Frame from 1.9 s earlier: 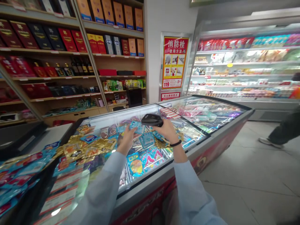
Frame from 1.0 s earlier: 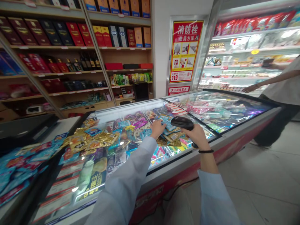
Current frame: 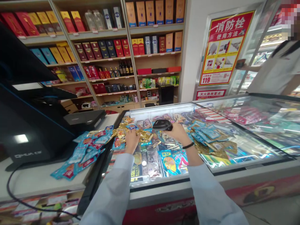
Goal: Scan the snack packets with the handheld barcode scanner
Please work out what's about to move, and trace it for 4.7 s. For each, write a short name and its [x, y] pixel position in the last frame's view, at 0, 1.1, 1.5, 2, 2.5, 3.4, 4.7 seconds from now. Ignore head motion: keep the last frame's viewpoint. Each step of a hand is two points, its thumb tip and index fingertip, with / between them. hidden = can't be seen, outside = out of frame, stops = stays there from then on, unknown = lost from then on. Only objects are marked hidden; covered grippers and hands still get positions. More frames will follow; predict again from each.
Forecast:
black handheld barcode scanner: [163, 125] [163, 128] [164, 125] [162, 127] [162, 128] [197, 123] [226, 129]
gold snack packet: [136, 133] [139, 133] [138, 128] [139, 127] [140, 127] [156, 130] hidden
left hand: [140, 133]/[136, 131] [139, 134]/[136, 132] [141, 130]/[137, 128] [142, 129]/[137, 127] [142, 129]/[138, 128] [154, 133]/[152, 131] [173, 128]/[175, 123]
right hand: [164, 130]/[166, 129] [163, 134]/[165, 134] [163, 132]/[165, 130] [162, 133]/[163, 132] [161, 133]/[163, 133] [194, 128]/[196, 134] [219, 133]/[225, 142]

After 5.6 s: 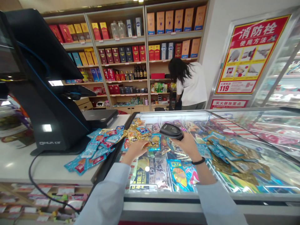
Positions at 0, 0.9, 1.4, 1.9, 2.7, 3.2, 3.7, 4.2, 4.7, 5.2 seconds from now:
black handheld barcode scanner: [172, 131] [172, 135] [168, 139] [169, 138] [168, 137] [174, 135] [228, 135] [267, 146] [261, 145] [206, 126]
gold snack packet: [136, 134] [138, 130] [138, 130] [138, 131] [139, 132] [141, 137] [200, 136] [229, 144] hidden hidden
left hand: [146, 148]/[150, 143] [140, 134]/[140, 135] [138, 133]/[139, 134] [137, 132]/[139, 132] [139, 133]/[140, 134] [140, 138]/[139, 138] [200, 136]/[199, 135] [227, 142]/[224, 137] [215, 130]/[218, 131] [136, 123]/[136, 121]
right hand: [172, 138]/[173, 136] [172, 142]/[173, 138] [169, 145]/[170, 142] [170, 144]/[171, 141] [170, 144]/[171, 140] [176, 142]/[178, 139] [228, 143]/[230, 142] [264, 153]/[265, 156] [253, 151]/[263, 161] [202, 133]/[206, 134]

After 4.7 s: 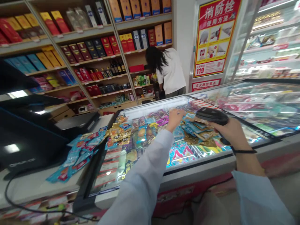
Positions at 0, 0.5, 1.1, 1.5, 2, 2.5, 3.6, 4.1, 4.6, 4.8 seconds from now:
black handheld barcode scanner: [212, 116] [171, 111] [143, 127] [142, 129] [141, 130] [143, 126] [144, 126] [158, 117] [207, 111] [227, 108]
gold snack packet: hidden [113, 136] [114, 134] [112, 133] [118, 131] [117, 129] [124, 131] [137, 136] [193, 113] [203, 118]
left hand: [183, 112]/[185, 112] [111, 122]/[112, 120] [117, 143]/[121, 133] [116, 137]/[119, 133] [114, 129]/[116, 131] [116, 132]/[116, 128] [122, 132]/[122, 130] [132, 134]/[132, 133] [183, 112]/[184, 110] [194, 116]/[194, 114]
right hand: [207, 122]/[214, 128] [168, 117]/[173, 117] [143, 133]/[146, 131] [144, 134]/[145, 131] [142, 135]/[143, 131] [142, 132]/[142, 129] [143, 132]/[144, 129] [158, 123]/[161, 121] unknown

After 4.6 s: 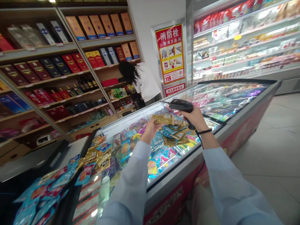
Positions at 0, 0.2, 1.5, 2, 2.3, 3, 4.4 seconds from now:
black handheld barcode scanner: [174, 114] [187, 109] [126, 137] [130, 139] [129, 139] [128, 142] [126, 145]
gold snack packet: [164, 119] [173, 121] [165, 125] stops
blue snack packet: [104, 148] [104, 148] [104, 148] [107, 148] [104, 148] [112, 152] [99, 155]
left hand: [157, 119]/[158, 118] [168, 121]/[167, 119] [109, 153]/[107, 153] [112, 148]/[108, 146] [105, 148]/[103, 152] [102, 154]/[106, 153] [90, 158]/[94, 160]

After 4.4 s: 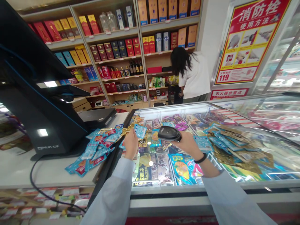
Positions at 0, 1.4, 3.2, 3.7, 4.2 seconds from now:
black handheld barcode scanner: [169, 134] [171, 132] [281, 133] [279, 141] [263, 136]
blue snack packet: [140, 131] [140, 131] [227, 132] [234, 140] [232, 141]
left hand: [134, 131]/[135, 133] [134, 130]/[135, 132] [216, 130]/[217, 127] [221, 135]/[218, 130] [181, 119]/[178, 116]
right hand: [170, 139]/[171, 134] [171, 138]/[172, 135] [276, 139]/[280, 148] [272, 146]/[278, 155] [255, 142]/[263, 151]

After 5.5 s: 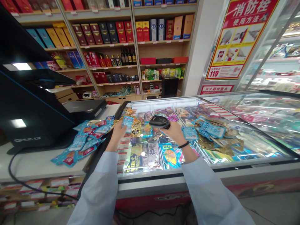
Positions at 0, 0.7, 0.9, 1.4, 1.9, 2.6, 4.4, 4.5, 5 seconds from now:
black handheld barcode scanner: [160, 122] [160, 122] [160, 122] [158, 125] [158, 125] [159, 125] [229, 121] [232, 122] [229, 125]
blue snack packet: [127, 123] [133, 127] [131, 127] [130, 123] [130, 123] [130, 123] hidden [212, 129] [207, 126]
left hand: [127, 126]/[129, 123] [131, 123]/[131, 122] [126, 123]/[127, 120] [125, 120]/[126, 117] stops
right hand: [160, 128]/[163, 127] [161, 128]/[163, 126] [161, 128]/[163, 126] [158, 130]/[160, 128] [159, 131]/[160, 128] [159, 130]/[160, 129] [227, 126]/[228, 129] [230, 127]/[231, 130] [227, 130]/[230, 132]

